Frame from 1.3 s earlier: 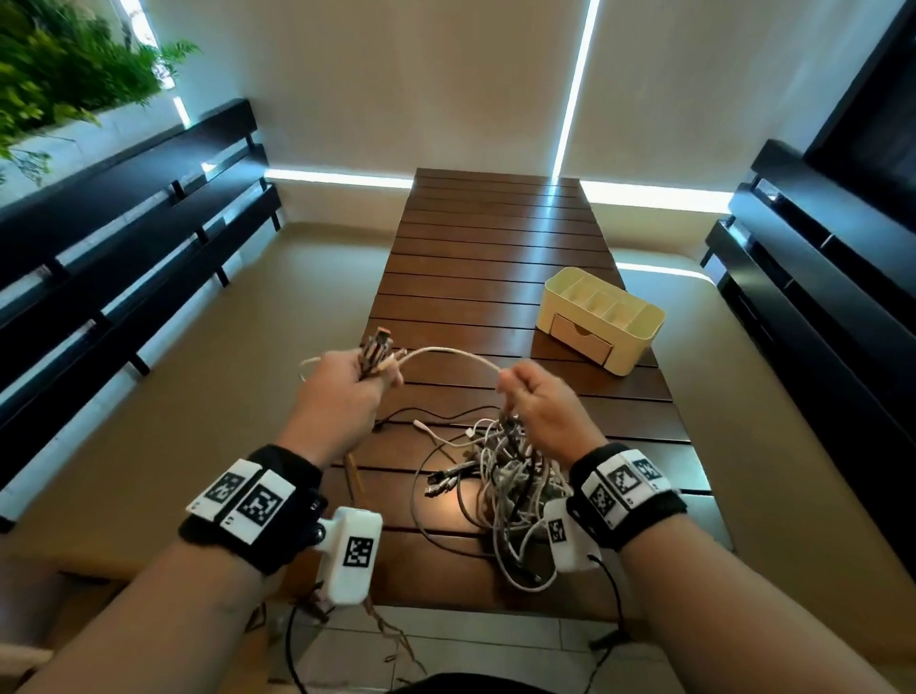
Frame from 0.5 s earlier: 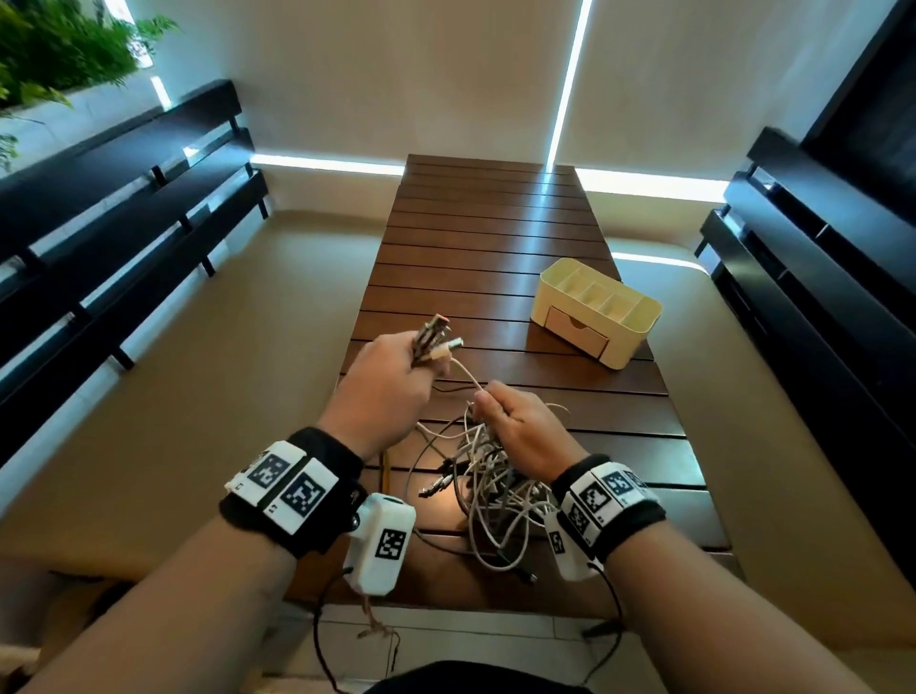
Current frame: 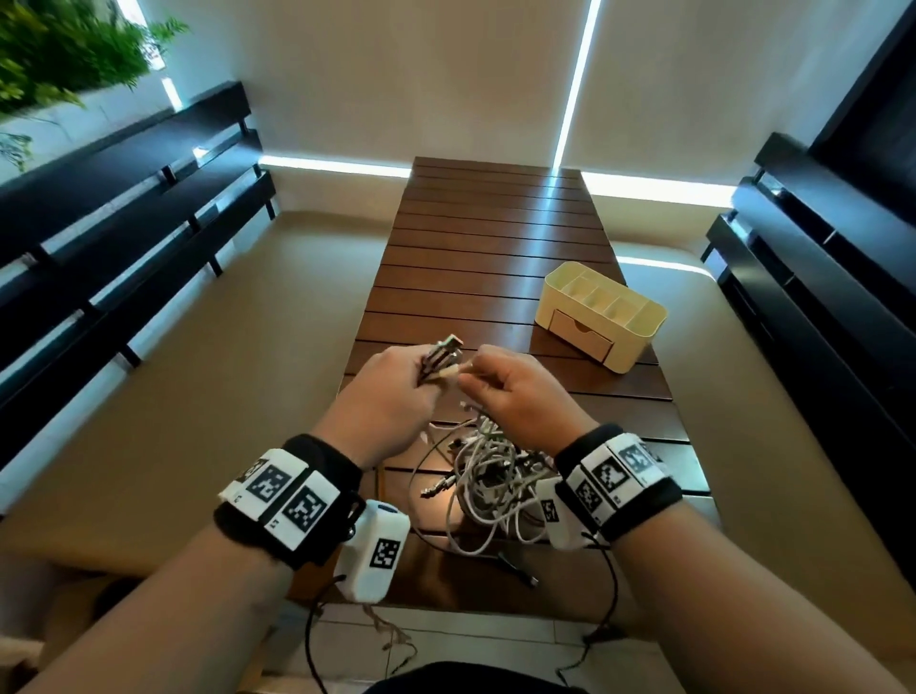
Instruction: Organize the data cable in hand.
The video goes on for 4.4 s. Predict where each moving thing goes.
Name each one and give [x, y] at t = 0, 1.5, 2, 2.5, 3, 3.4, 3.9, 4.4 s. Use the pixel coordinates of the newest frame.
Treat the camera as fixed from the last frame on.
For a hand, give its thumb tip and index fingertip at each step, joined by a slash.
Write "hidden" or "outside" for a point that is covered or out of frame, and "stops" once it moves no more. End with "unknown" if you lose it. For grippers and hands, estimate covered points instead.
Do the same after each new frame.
bundle of data cables: [441, 361] [440, 355] [403, 364] [437, 376] [380, 330] [418, 345] [383, 372] [427, 363]
tangled pile of cables: [491, 484] [487, 476] [482, 453] [461, 458] [473, 454] [471, 455] [460, 463] [448, 467]
left hand: [446, 374]/[438, 399] [440, 362]/[442, 387] [408, 373]/[408, 390] [427, 389]/[431, 410] [388, 342]/[393, 365] [423, 358]/[429, 380] [390, 381]/[394, 403] [422, 372]/[431, 395]
right hand: [459, 379]/[465, 389] [477, 414]/[476, 419] [477, 384]/[471, 382] [458, 430]/[472, 405] [543, 453]/[554, 456] [470, 381]/[463, 355] [464, 381]/[456, 378] [456, 427]/[464, 426]

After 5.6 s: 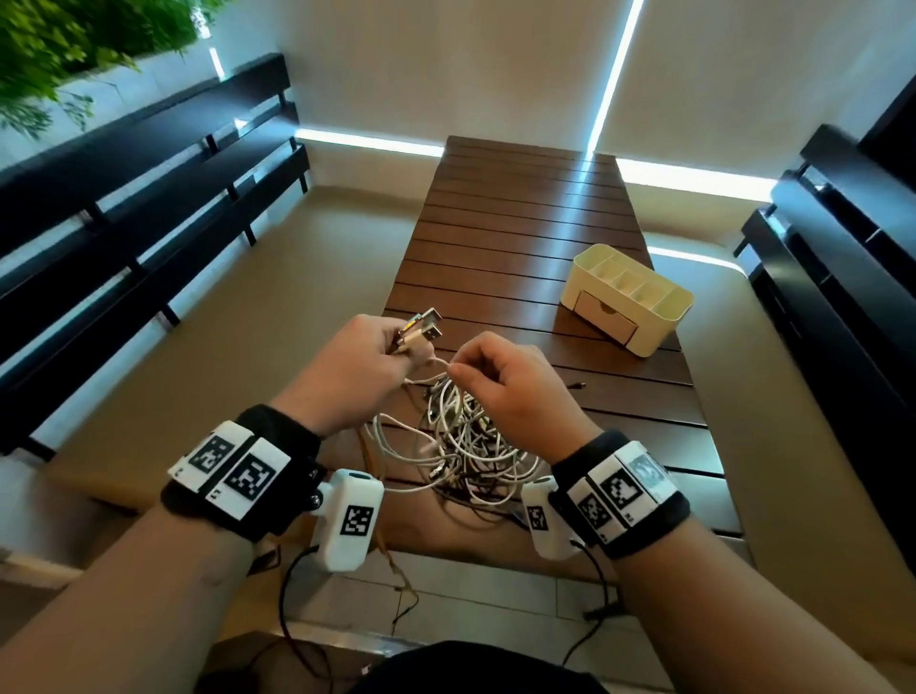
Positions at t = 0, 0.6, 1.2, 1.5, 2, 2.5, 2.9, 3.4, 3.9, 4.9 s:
bundle of data cables: [415, 335] [375, 338] [411, 400] [374, 410] [362, 385] [386, 371] [387, 370] [411, 360] [432, 357] [440, 348]
tangled pile of cables: [469, 436] [489, 441] [489, 441] [464, 445] [468, 428] [476, 446] [475, 444] [473, 425] [480, 449] [480, 449]
gray braided cable: hidden hidden hidden hidden hidden hidden [453, 384] [486, 291] [482, 357] [466, 371]
left hand: [429, 347]/[422, 371] [358, 348]/[400, 357] [403, 406]/[422, 428] [358, 416]/[395, 422] [354, 391]/[381, 405] [379, 374]/[399, 387] [382, 373]/[400, 388] [398, 359]/[428, 374] [432, 360]/[452, 373] [458, 359]/[464, 364]
right hand: [451, 369]/[453, 372] [532, 575]/[531, 574] [434, 520]/[427, 524] [476, 415]/[473, 407] [479, 351]/[480, 367] [451, 380]/[447, 384] [467, 388]/[470, 389] [488, 299]/[487, 302] [488, 382]/[484, 371] [470, 390]/[465, 388]

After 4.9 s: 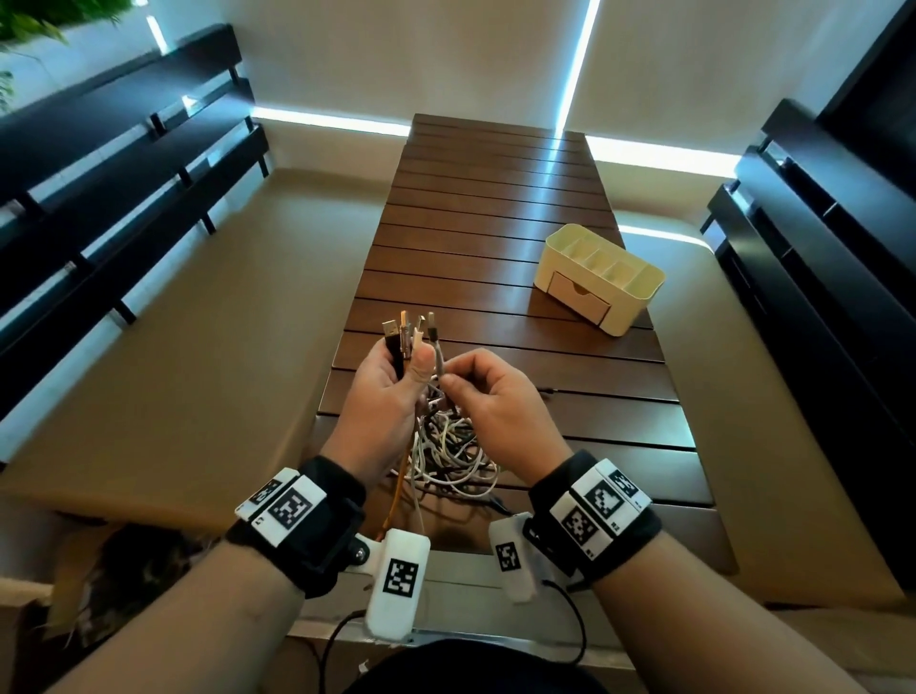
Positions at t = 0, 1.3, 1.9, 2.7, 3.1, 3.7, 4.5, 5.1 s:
bundle of data cables: [409, 338] [436, 344] [394, 317] [452, 330] [405, 328] [446, 329] [407, 309] [448, 335]
gray braided cable: [438, 361] [463, 346] [515, 258] [479, 342] [468, 361] [470, 354] [453, 318] [482, 337]
left hand: [429, 349]/[436, 353] [466, 366]/[453, 374] [417, 334]/[406, 348] [476, 340]/[473, 362] [435, 335]/[424, 369] [471, 342]/[461, 369] [427, 315]/[412, 347] [468, 347]/[457, 374]
right hand: [443, 379]/[437, 378] [465, 341]/[452, 336] [533, 247]/[533, 258] [485, 348]/[477, 343] [495, 378]/[492, 385] [472, 363]/[469, 374] [464, 343]/[462, 347] [488, 333]/[486, 338]

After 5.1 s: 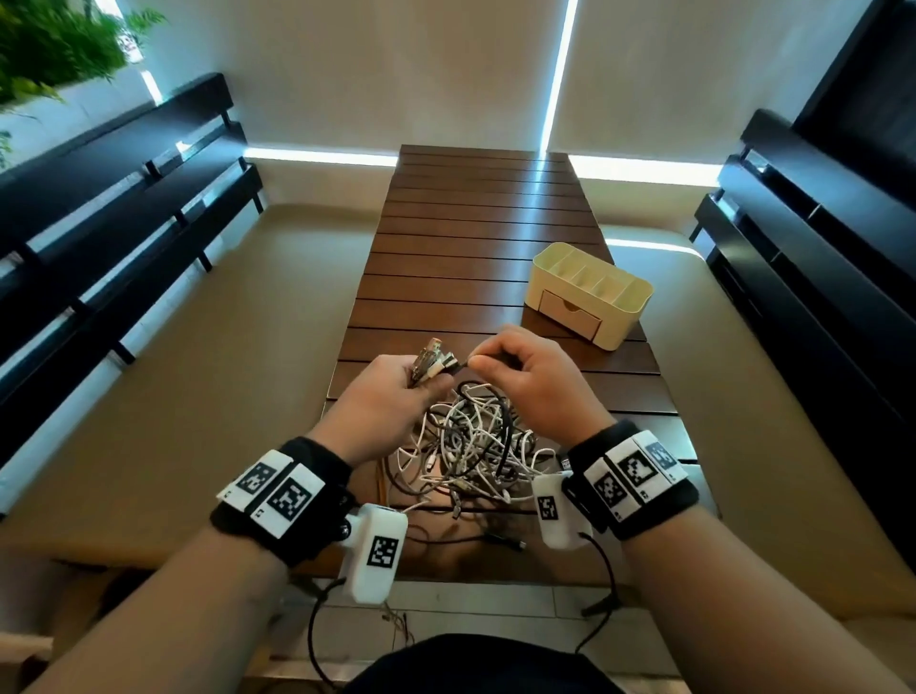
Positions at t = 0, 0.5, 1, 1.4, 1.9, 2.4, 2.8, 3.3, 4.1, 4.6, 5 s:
bundle of data cables: [432, 363] [394, 398] [435, 362] [355, 326] [405, 351] [359, 327] [360, 351] [372, 325] [435, 398] [418, 355] [368, 370]
gray braided cable: [467, 363] [483, 333] [463, 355] [444, 352] [436, 373] [443, 360] [425, 388] [443, 361] [447, 380] [451, 372] [456, 317]
left hand: [453, 374]/[444, 402] [411, 410]/[404, 436] [460, 376]/[452, 396] [380, 331]/[383, 360] [426, 361]/[428, 380] [388, 331]/[390, 362] [387, 350]/[392, 356] [400, 325]/[407, 358] [457, 405]/[454, 421] [439, 359]/[434, 386] [386, 376]/[388, 400]
right hand: [473, 359]/[471, 364] [505, 298]/[504, 310] [463, 350]/[462, 357] [488, 373]/[482, 397] [447, 358]/[451, 372] [479, 383]/[477, 406] [453, 370]/[457, 380] [472, 381]/[464, 405] [452, 371]/[445, 377] [464, 380]/[458, 389] [503, 337]/[495, 358]

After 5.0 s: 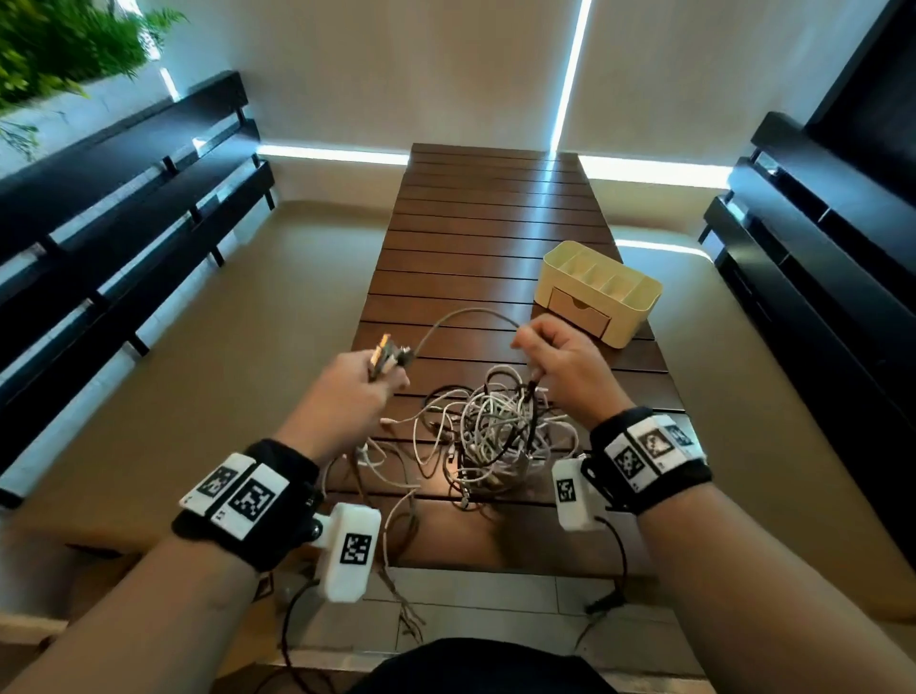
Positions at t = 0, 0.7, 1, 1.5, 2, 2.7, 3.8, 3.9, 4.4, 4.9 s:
bundle of data cables: [386, 359] [423, 335] [405, 368] [387, 400] [409, 400] [327, 376] [426, 454] [407, 443] [390, 438] [426, 390]
gray braided cable: [472, 309] [472, 363] [459, 395] [460, 567] [456, 563] [454, 644] hidden hidden hidden hidden
black USB cable: hidden hidden hidden hidden hidden [469, 534] [469, 534] [469, 534] [459, 517] [581, 336]
left hand: [403, 366]/[405, 389] [435, 341]/[425, 367] [418, 373]/[413, 397] [407, 406]/[417, 427] [430, 413]/[437, 436] [350, 381]/[361, 406] [446, 461]/[451, 476] [426, 450]/[431, 463] [394, 455]/[420, 449] [431, 390]/[453, 412]
right hand: [517, 330]/[509, 349] [497, 381]/[494, 404] [487, 422]/[481, 440] [497, 615]/[509, 621] [422, 533]/[433, 528] [515, 592]/[532, 587] [481, 435]/[450, 423] [483, 444]/[472, 442] [475, 489]/[473, 484] [572, 285]/[551, 298]

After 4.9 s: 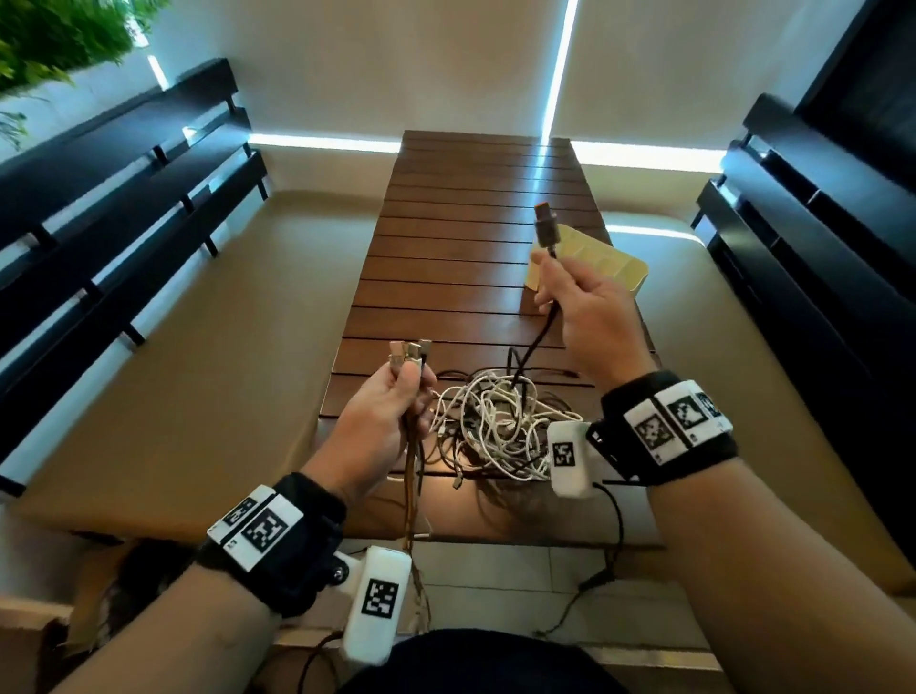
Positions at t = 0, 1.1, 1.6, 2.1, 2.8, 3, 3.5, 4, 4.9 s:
bundle of data cables: [409, 361] [453, 340] [395, 288] [444, 319] [398, 345] [372, 336] [441, 340] [386, 345] [379, 313]
black USB cable: [551, 301] [467, 381] [454, 378] [473, 323] [464, 294] [442, 310] [467, 336] [452, 330] [443, 324]
left hand: [414, 360]/[436, 382] [473, 345]/[475, 353] [414, 288]/[414, 316] [471, 332]/[469, 337] [417, 361]/[420, 376] [393, 338]/[389, 360] [454, 353]/[436, 369] [405, 352]/[410, 366] [399, 315]/[405, 330]
right hand: [549, 258]/[528, 270] [468, 379]/[457, 376] [488, 400]/[484, 414] [479, 324]/[478, 334] [514, 293]/[498, 313] [500, 308]/[505, 324] [466, 337]/[466, 347] [491, 335]/[489, 353] [482, 350]/[471, 369]

